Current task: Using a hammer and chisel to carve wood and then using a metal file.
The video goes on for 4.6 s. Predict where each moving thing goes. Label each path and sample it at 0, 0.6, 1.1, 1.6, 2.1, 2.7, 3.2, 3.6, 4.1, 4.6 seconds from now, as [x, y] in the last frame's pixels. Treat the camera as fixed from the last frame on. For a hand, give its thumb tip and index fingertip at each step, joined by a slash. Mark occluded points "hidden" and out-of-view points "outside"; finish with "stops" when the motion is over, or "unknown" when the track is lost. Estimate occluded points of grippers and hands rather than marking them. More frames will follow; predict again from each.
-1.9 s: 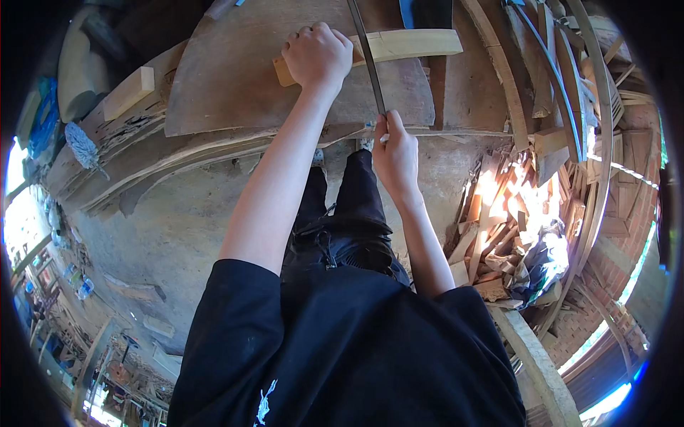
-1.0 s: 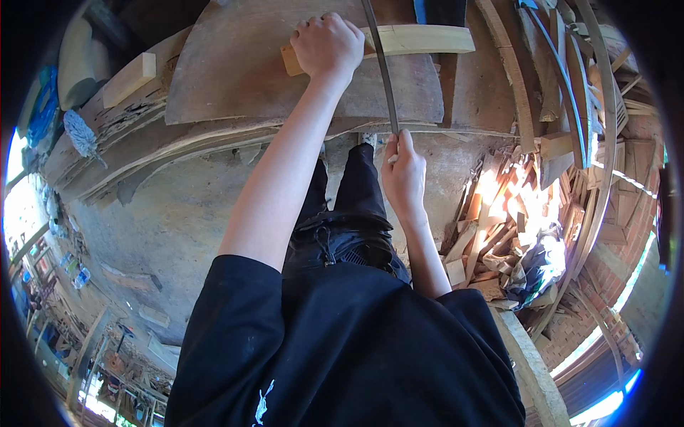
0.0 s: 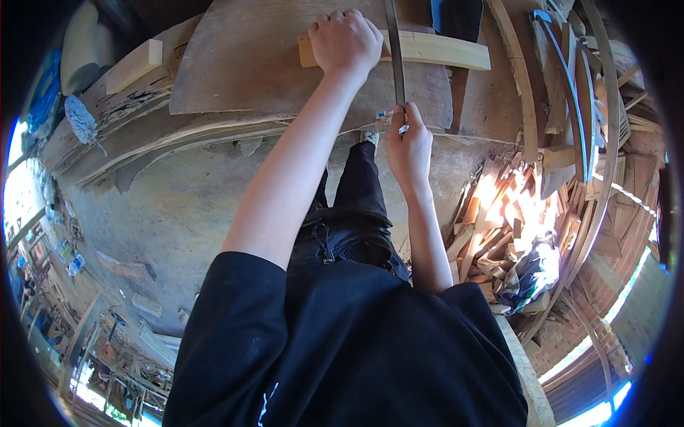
right hand: [397, 110]/[399, 120] [393, 113]/[398, 118] [394, 128]/[399, 124] [396, 134]/[400, 132] [394, 133]/[401, 135] [395, 97]/[398, 100] [390, 100]/[395, 97] [396, 100]/[399, 96] [395, 105]/[398, 103] [399, 124]/[403, 125]

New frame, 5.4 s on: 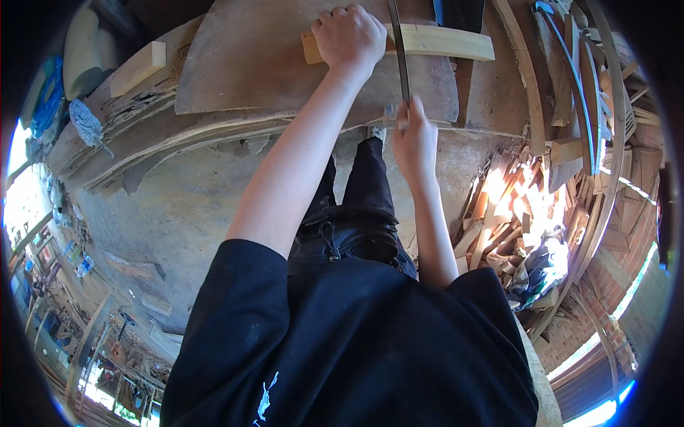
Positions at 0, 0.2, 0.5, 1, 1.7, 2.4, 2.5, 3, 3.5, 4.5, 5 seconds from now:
long thin metal blade (file/saw): [399, 41] [403, 37] [399, 50] [401, 26] [394, 22] [396, 6] [394, 3] [394, 23] [401, 30] [413, 87] [415, 112]
right hand: [402, 110]/[407, 109] [404, 113]/[408, 108] [405, 132]/[408, 126] [405, 106]/[409, 103] [406, 109]/[408, 102] [404, 84]/[408, 80] [403, 79]/[405, 75] [406, 103]/[410, 97] [404, 113]/[407, 109] [413, 168]/[418, 173] [415, 191]/[418, 200]

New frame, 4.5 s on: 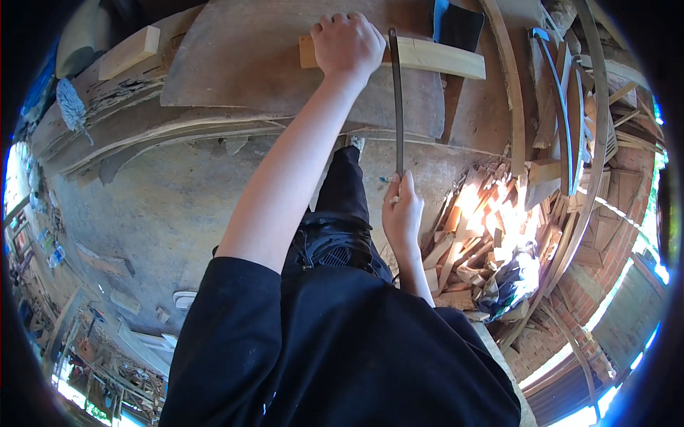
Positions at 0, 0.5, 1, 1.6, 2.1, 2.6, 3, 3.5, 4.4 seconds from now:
long thin metal blade (file/saw): [399, 100] [398, 125] [405, 115] [401, 132] [513, 131] [561, 153] [544, 144] [527, 121] [392, 55]
left hand: [363, 29]/[353, 32] [363, 27]/[353, 32] [363, 26]/[353, 31] [360, 27]/[352, 32] [358, 57]/[356, 31] [338, 71]/[350, 50] [351, 58]/[351, 37] [357, 60]/[352, 45] [337, 56]/[327, 64]
right hand: [392, 180]/[396, 185] [392, 202]/[395, 211] [402, 198]/[403, 206] [403, 214]/[406, 219] [477, 210]/[467, 210] [519, 213]/[509, 214] [508, 208]/[501, 212] [504, 189]/[498, 193] [428, 120]/[431, 121]

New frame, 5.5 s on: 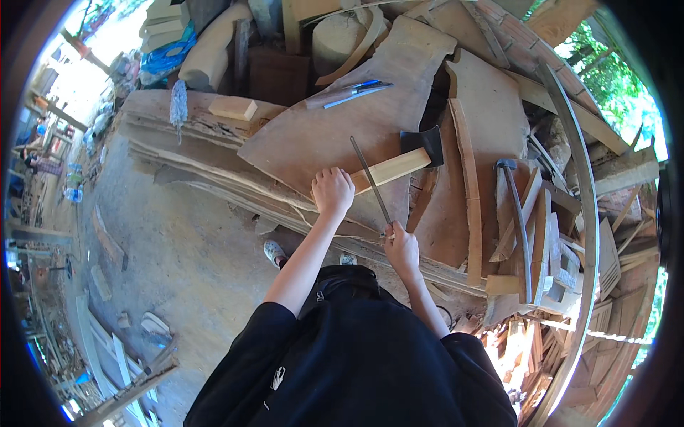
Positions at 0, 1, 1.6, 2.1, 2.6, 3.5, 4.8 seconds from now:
long thin metal blade (file/saw): [371, 179] [365, 163] [363, 156] [361, 160] [374, 180] [391, 217] [388, 169]
left hand: [342, 172]/[336, 178] [344, 171]/[337, 175] [344, 171]/[337, 174] [343, 170]/[335, 174] [344, 172]/[337, 176] [343, 171]/[336, 175] [355, 184]/[347, 182]
right hand: [387, 228]/[391, 233] [382, 213]/[386, 212] [381, 207]/[386, 209] [381, 212]/[387, 210] [392, 230]/[396, 232] [411, 268]/[417, 272] [405, 226]/[410, 233]

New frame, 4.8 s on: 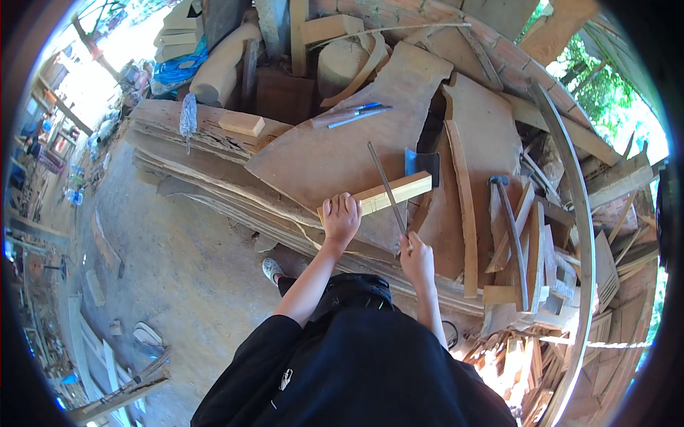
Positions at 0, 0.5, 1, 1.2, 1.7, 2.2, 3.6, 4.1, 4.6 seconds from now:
long thin metal blade (file/saw): [387, 186] [385, 190] [386, 196] [387, 197] [387, 197] [388, 206] [391, 216] stops
left hand: [356, 201]/[349, 199] [360, 210]/[352, 208] [362, 215]/[354, 212] [364, 214]/[355, 211] [372, 201]/[364, 205] stops
right hand: [403, 239]/[407, 246] [398, 238]/[401, 243] [399, 246]/[401, 251] [399, 245]/[402, 252] [397, 248]/[399, 250] [398, 257]/[403, 255] [404, 267]/[407, 265] [404, 265]/[409, 266] [408, 266]/[413, 266]

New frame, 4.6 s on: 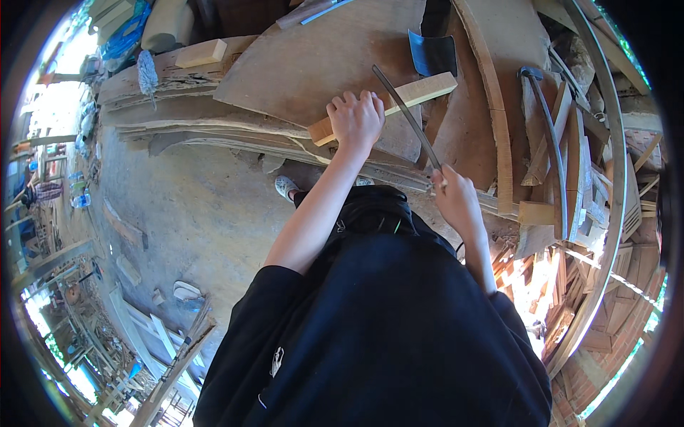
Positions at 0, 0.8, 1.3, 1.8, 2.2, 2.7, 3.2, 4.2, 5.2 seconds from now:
long thin metal blade (file/saw): [407, 113] [385, 74] [391, 81] [387, 78] [386, 75] [388, 86] [385, 75] [387, 76] [428, 138]
right hand: [431, 176]/[437, 175] [411, 142]/[416, 139] [412, 146]/[417, 145] [405, 146]/[411, 143] [402, 142]/[408, 141] [404, 148]/[410, 149] [408, 141]/[414, 144] [409, 137]/[415, 141] [448, 200]/[447, 207]

